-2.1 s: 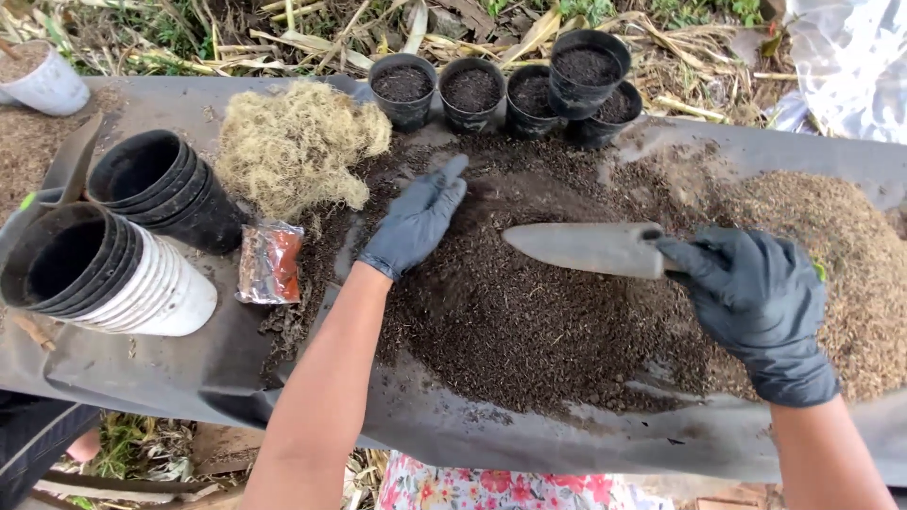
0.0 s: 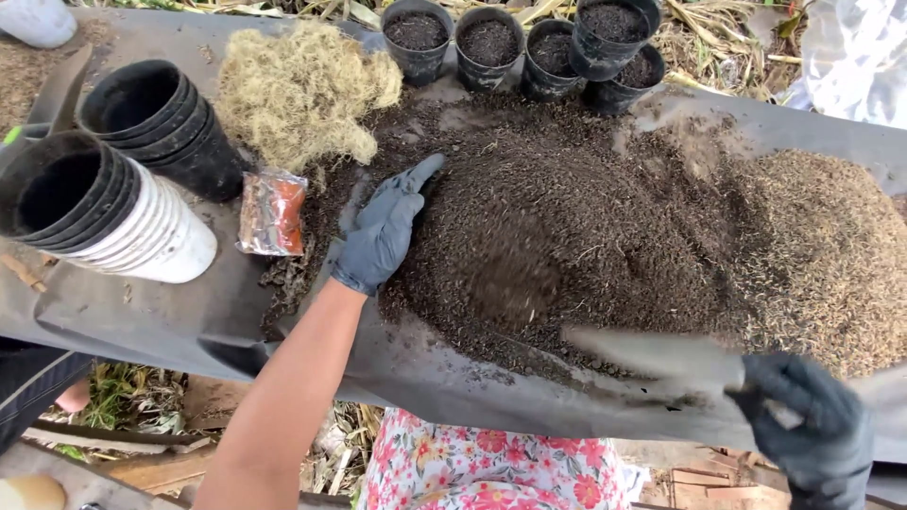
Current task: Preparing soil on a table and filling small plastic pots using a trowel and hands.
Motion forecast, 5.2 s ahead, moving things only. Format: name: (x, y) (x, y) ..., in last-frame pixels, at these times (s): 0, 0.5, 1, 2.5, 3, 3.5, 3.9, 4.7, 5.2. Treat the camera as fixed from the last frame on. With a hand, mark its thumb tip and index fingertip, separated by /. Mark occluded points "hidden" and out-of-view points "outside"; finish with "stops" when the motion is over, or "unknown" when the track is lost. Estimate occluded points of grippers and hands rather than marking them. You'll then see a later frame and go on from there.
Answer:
metal trowel with green-tipped handle: (694, 363) (627, 293) (724, 178) (592, 141) (579, 193) (713, 227) (713, 269) (637, 171) (639, 154)
left hand: (345, 183)/(405, 154) (461, 190)/(469, 162) (459, 164)/(452, 126) (450, 150)/(449, 135) (420, 135)/(430, 121) (460, 182)/(436, 136) (483, 292)/(450, 157) (492, 150)/(474, 135) (467, 113)/(488, 98)
right hand: (730, 386)/(743, 362) (666, 300)/(679, 285) (737, 210)/(761, 202) (619, 171)/(623, 157) (639, 179)/(627, 154) (760, 261)/(758, 227) (728, 299)/(729, 324) (647, 203)/(650, 191) (661, 192)/(671, 162)

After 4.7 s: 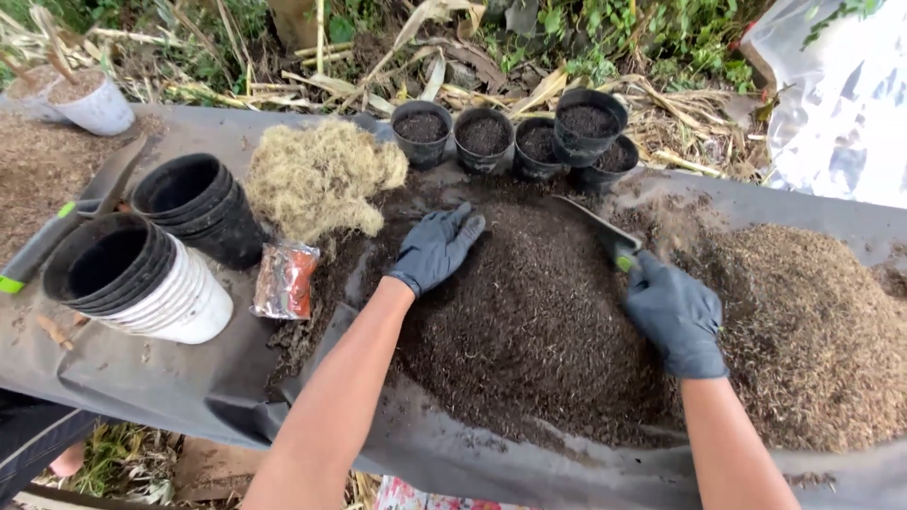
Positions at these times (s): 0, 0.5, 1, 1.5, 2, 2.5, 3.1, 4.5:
metal trowel with green-tipped handle: (616, 241) (612, 227) (644, 288) (643, 363) (586, 440) (519, 371) (622, 402) (638, 301)
left hand: (483, 223)/(469, 210) (459, 194)/(478, 182) (496, 276)/(504, 240) (473, 335)/(460, 246) (389, 260)/(397, 232) (383, 261)/(398, 232) (411, 263)/(416, 243) (443, 283)/(444, 240)
right hand: (626, 269)/(631, 258) (635, 261)/(640, 235) (693, 291)/(668, 269) (686, 381)/(675, 362) (626, 457)/(618, 435) (561, 379)/(553, 357) (666, 415)/(654, 394) (669, 318)/(675, 293)

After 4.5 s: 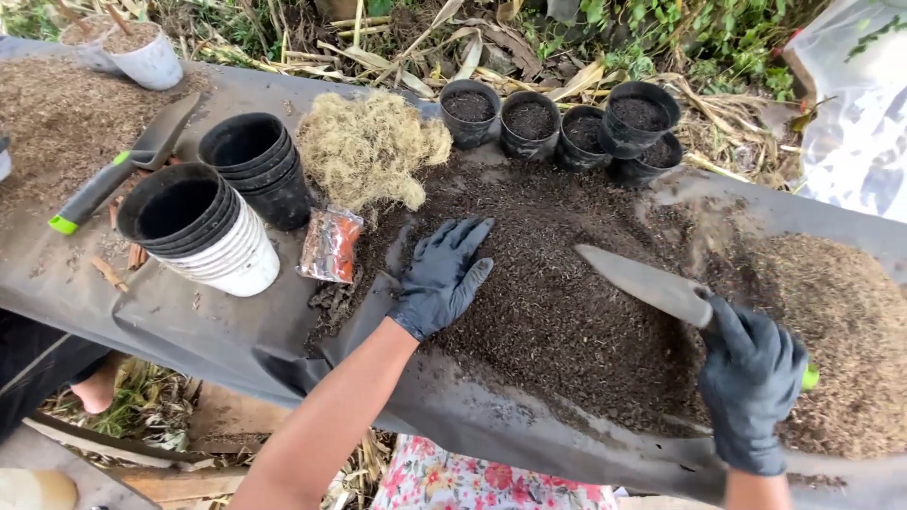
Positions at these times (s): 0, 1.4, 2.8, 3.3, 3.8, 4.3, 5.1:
metal trowel with green-tipped handle: (677, 296) (689, 306) stops
small empty black plastic pot: (172, 207) hidden (160, 207) (161, 204) (155, 206) (160, 204) (131, 195)
left hand: (491, 260)/(491, 219) (251, 172)/(204, 167) (201, 209)/(44, 176) (201, 211)/(31, 174) (184, 208)/(49, 178) (194, 213)/(61, 160) (197, 196)/(31, 169)
right hand: (707, 315)/(717, 292) (721, 343)/(726, 318) (723, 352)/(724, 318) (719, 347)/(722, 320) stops

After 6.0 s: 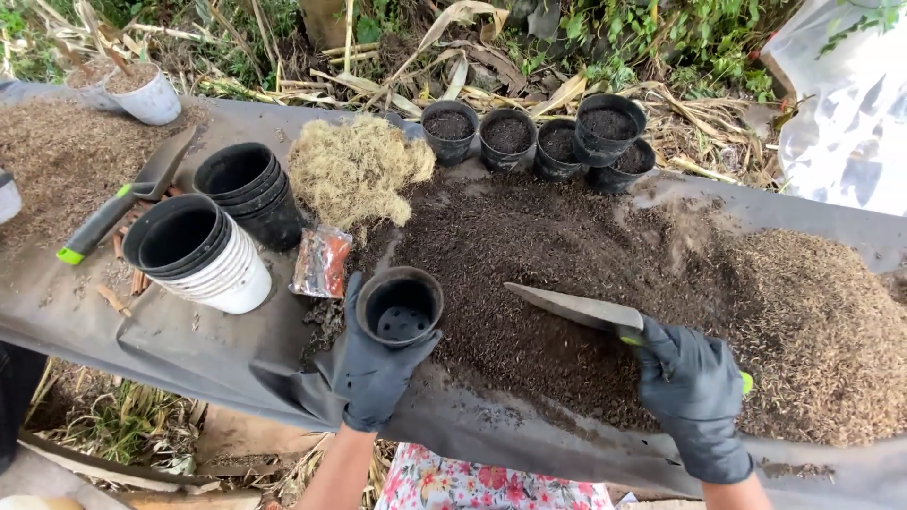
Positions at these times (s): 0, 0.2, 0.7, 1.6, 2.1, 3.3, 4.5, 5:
metal trowel with green-tipped handle: (609, 316) (634, 305) (581, 182) (633, 306) (651, 210) (636, 268) (578, 306) (535, 345)
small empty black plastic pot: (398, 307) (391, 301) (401, 300) (450, 205) (417, 202) (414, 201) (407, 200) (405, 201)
left hand: (438, 335)/(355, 269) (433, 327)/(361, 272) (436, 323)/(376, 268) (476, 238)/(429, 171) (449, 223)/(392, 176) (446, 223)/(385, 175) (442, 219)/(380, 174) (441, 223)/(375, 175)
right hand: (653, 336)/(638, 320) (676, 321)/(673, 312) (607, 194)/(606, 198) (675, 317)/(665, 305) (669, 222)/(684, 230) (664, 275)/(672, 261) (594, 340)/(605, 308) (568, 369)/(573, 350)

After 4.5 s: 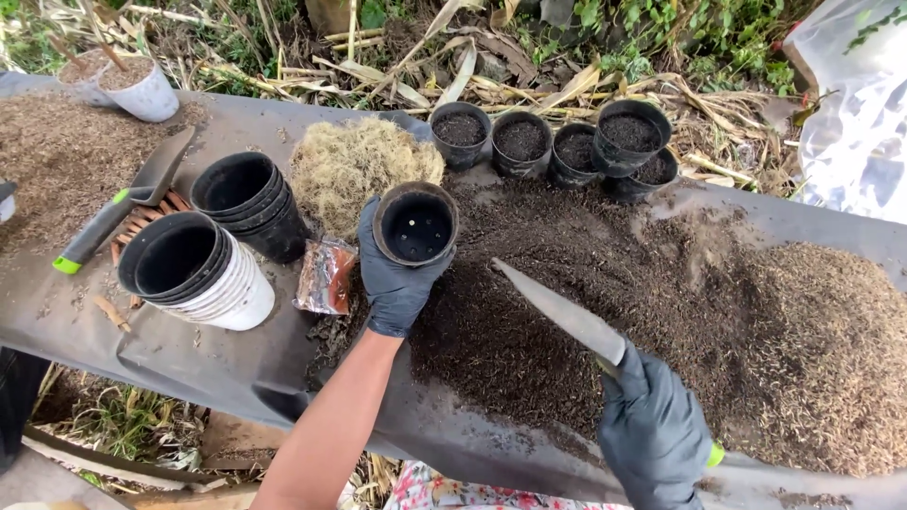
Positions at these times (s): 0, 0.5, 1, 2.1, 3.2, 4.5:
metal trowel with green-tipped handle: (592, 336) (547, 374) (569, 331) (597, 361) (565, 234) (535, 337)
small empty black plastic pot: (415, 225) (413, 224) (418, 225) (419, 233) (415, 227) (398, 230)
left hand: (452, 245)/(387, 197) (451, 247)/(382, 197) (455, 248)/(383, 199) (456, 255)/(383, 203) (450, 251)/(378, 200) (441, 248)/(362, 204)
right hand: (608, 372)/(622, 340) (580, 400)/(587, 382) (601, 351)/(603, 339) (624, 384)/(633, 369) (592, 244)/(579, 228) (567, 340)/(593, 366)

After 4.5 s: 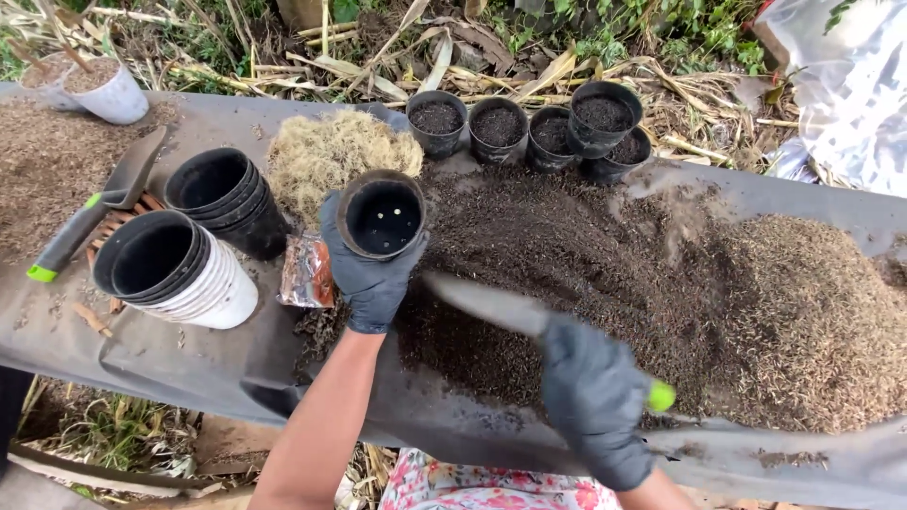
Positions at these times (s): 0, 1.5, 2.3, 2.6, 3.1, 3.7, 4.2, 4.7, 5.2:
metal trowel with green-tipped handle: (522, 315) (578, 323) (603, 214) (615, 225) (670, 270) (706, 308) (650, 215) (571, 212) (626, 281)
small empty black plastic pot: (381, 215) (424, 236) (424, 230) (428, 237) (440, 251) (427, 246) (420, 242) (412, 233) (417, 238)
left hand: (425, 232)/(345, 191) (459, 263)/(394, 207) (457, 259)/(403, 200) (435, 253)/(411, 205) (454, 276)/(416, 220) (457, 274)/(398, 213) (451, 268)/(389, 212) (447, 259)/(379, 207) (401, 243)/(389, 211)
right hand: (553, 315)/(578, 339) (617, 335)/(602, 315) (617, 224)/(614, 221) (647, 226)/(636, 211) (698, 278)/(698, 262) (711, 333)/(710, 346) (676, 233)/(680, 224) (588, 224)/(589, 206) (655, 295)/(660, 285)

